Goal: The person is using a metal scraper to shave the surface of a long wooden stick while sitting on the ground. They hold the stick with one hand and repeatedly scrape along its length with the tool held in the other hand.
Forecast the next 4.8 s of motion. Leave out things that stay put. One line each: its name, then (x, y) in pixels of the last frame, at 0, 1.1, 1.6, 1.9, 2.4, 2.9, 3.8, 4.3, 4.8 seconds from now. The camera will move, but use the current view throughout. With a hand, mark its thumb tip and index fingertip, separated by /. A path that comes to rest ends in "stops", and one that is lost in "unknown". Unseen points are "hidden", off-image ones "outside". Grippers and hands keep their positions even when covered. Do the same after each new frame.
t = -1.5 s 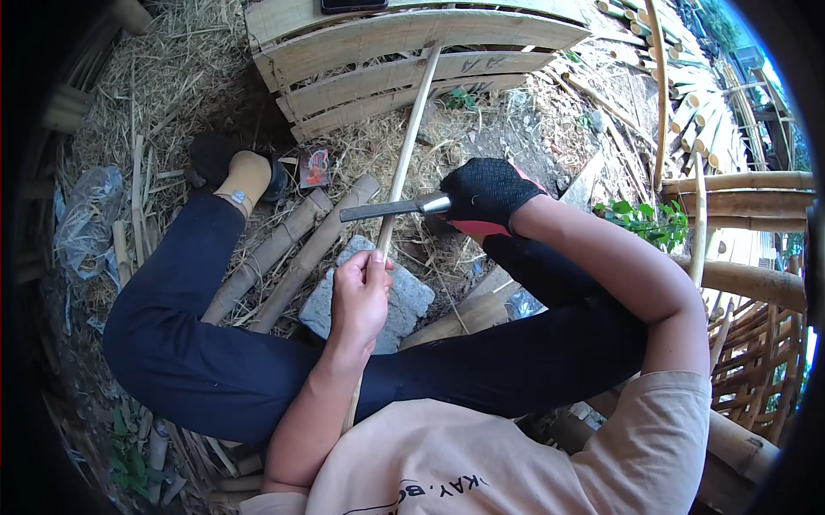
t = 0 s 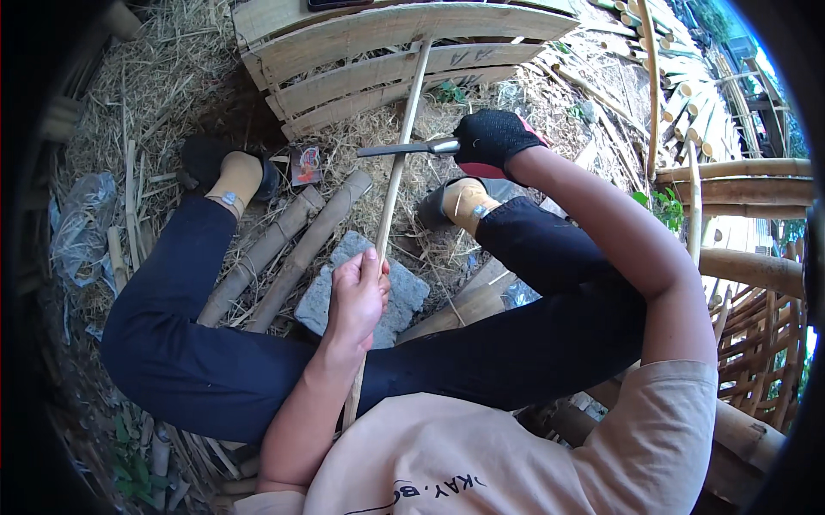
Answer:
flat metal scraper knife: (418, 147) (397, 211) (463, 116) (411, 188) (408, 203) (413, 192) (400, 207) (454, 133) (418, 180)
right hand: (461, 155)/(464, 149) (448, 203)/(447, 196) (493, 135)/(498, 128) (446, 196)/(451, 184) (452, 198)/(448, 189) (456, 187)/(451, 177) (435, 214)/(444, 202) (481, 150)/(486, 143) (450, 191)/(451, 180)

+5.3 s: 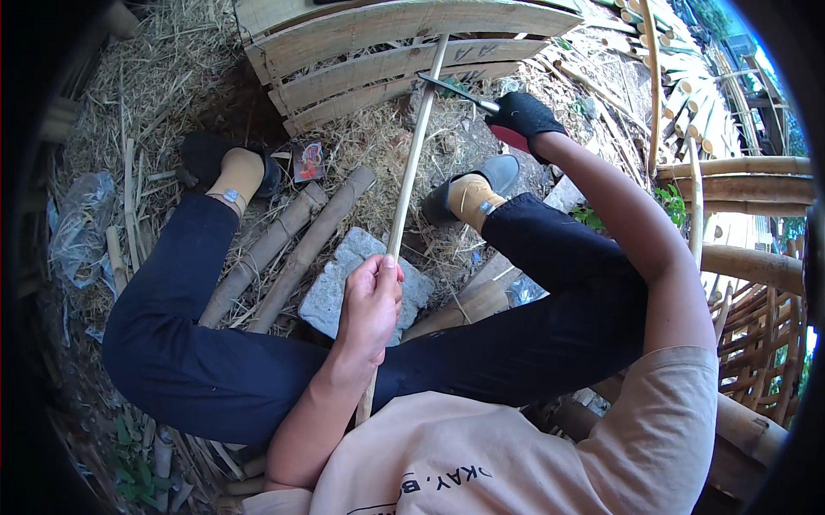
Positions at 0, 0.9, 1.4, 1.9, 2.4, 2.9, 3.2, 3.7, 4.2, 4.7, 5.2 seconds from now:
flat metal scraper knife: (467, 95) (414, 189) (425, 167) (464, 112) (415, 187) (431, 145) (466, 88) (422, 180) (474, 107) (407, 200) (440, 140)
right hand: (490, 126)/(496, 121) (459, 185)/(457, 177) (465, 166)/(465, 159) (491, 132)/(497, 125) (461, 182)/(462, 175) (477, 145)/(476, 141) (499, 112)/(500, 109) (452, 193)/(454, 184) (502, 126)/(507, 119) (453, 202)/(454, 196) (483, 146)/(481, 140)

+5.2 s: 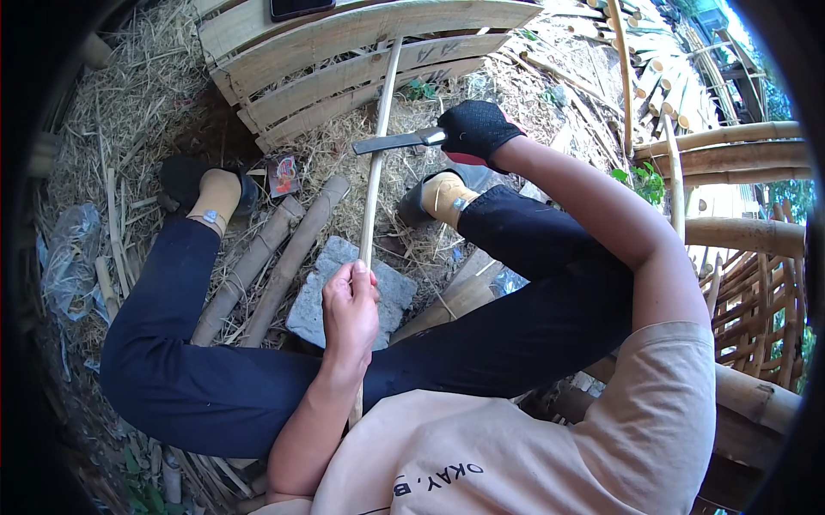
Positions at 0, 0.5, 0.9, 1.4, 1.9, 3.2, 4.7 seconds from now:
flat metal scraper knife: (407, 140) (403, 169) (393, 174) (414, 132) (389, 197) (442, 108) (404, 191)
right hand: (450, 141)/(449, 136) (435, 175)/(437, 165) (438, 165)/(434, 159) (447, 146)/(451, 138) (435, 181)/(430, 175) (469, 129)/(473, 122) (440, 190)/(440, 180)

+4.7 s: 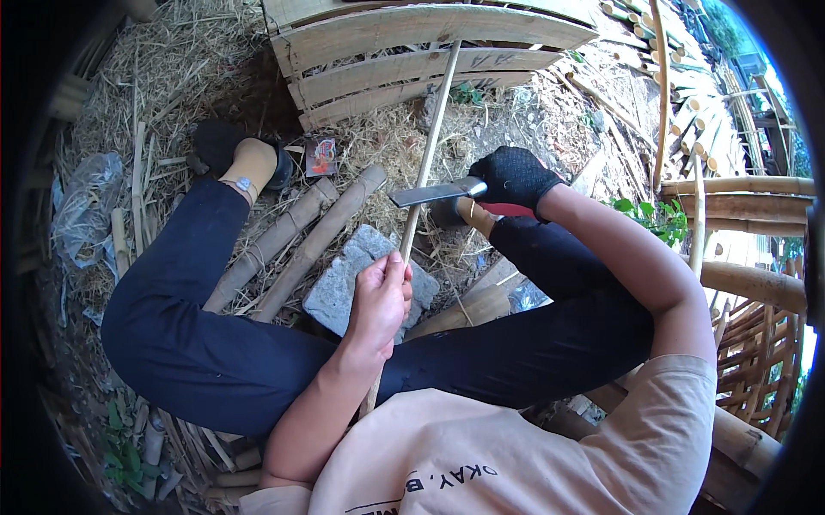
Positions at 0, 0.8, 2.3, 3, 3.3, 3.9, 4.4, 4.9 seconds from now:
flat metal scraper knife: (443, 192) (468, 142) (435, 190) (435, 188) (440, 183) (479, 120) (457, 151) (484, 124)
left hand: (396, 251)/(409, 274) (400, 254)/(411, 278) (399, 251)/(411, 273) (398, 251)/(410, 275) (399, 251)/(409, 275) (409, 254)/(418, 275) (415, 251)/(414, 275) unknown
right hand: (479, 196)/(479, 187) (498, 157)/(501, 150) (475, 198)/(475, 190) (479, 187)/(476, 177) (481, 181)/(480, 172) (492, 154)/(500, 146) (481, 164)/(486, 158) (497, 149)/(505, 146)

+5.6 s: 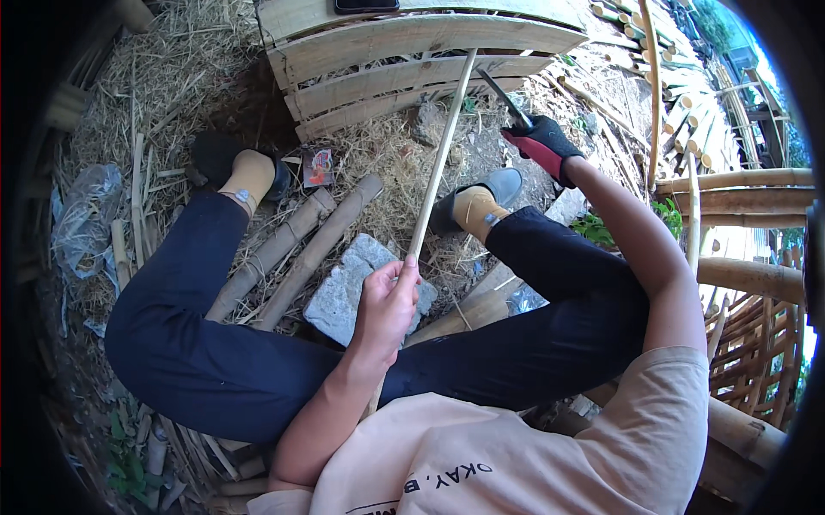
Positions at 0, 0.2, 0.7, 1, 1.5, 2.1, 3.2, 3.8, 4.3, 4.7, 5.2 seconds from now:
flat metal scraper knife: (508, 102) (455, 146) (435, 178) (440, 187) (446, 178) (497, 121) (446, 173) (471, 129) (435, 193) (436, 191) (465, 135)
left hand: (414, 260)/(417, 285) (405, 257)/(413, 279) (403, 255)/(416, 276) (403, 262)/(416, 283) stops
right hand: (500, 133)/(519, 146) (469, 175)/(478, 167) (463, 197)/(470, 183) (468, 192)/(470, 185) (478, 180)/(478, 172) (513, 141)/(520, 135) (469, 186)/(477, 175) (494, 151)/(494, 144) (470, 200)/(470, 190) (475, 186)/(468, 176) (491, 153)/(496, 146)

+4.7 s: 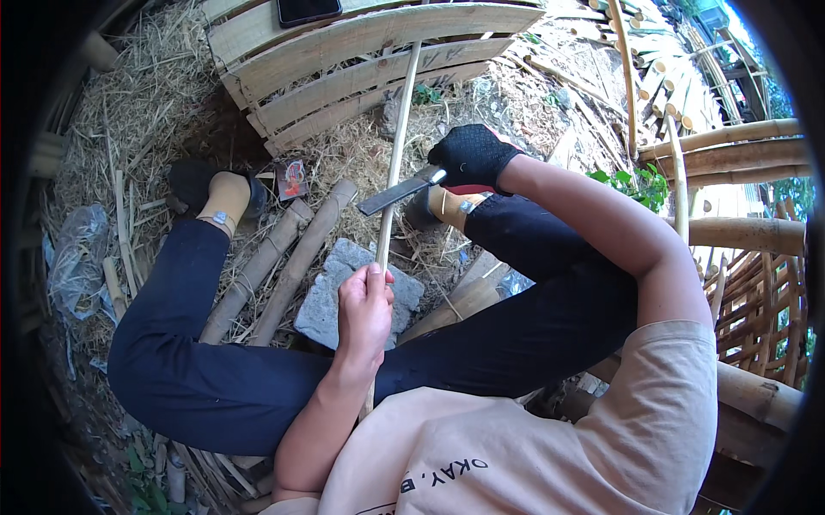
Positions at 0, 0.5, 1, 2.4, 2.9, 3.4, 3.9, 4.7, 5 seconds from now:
flat metal scraper knife: (409, 187) (433, 126) (396, 190) (424, 164) (429, 107) (404, 160) (414, 143) (413, 157) (442, 102)
right hand: (447, 177)/(440, 168) (460, 141)/(466, 134) (435, 186)/(436, 178) (452, 162)/(452, 152) (455, 127)/(461, 120) (439, 171)/(444, 162) (453, 141)/(452, 135) (451, 156)/(452, 148) (475, 117)/(476, 112)

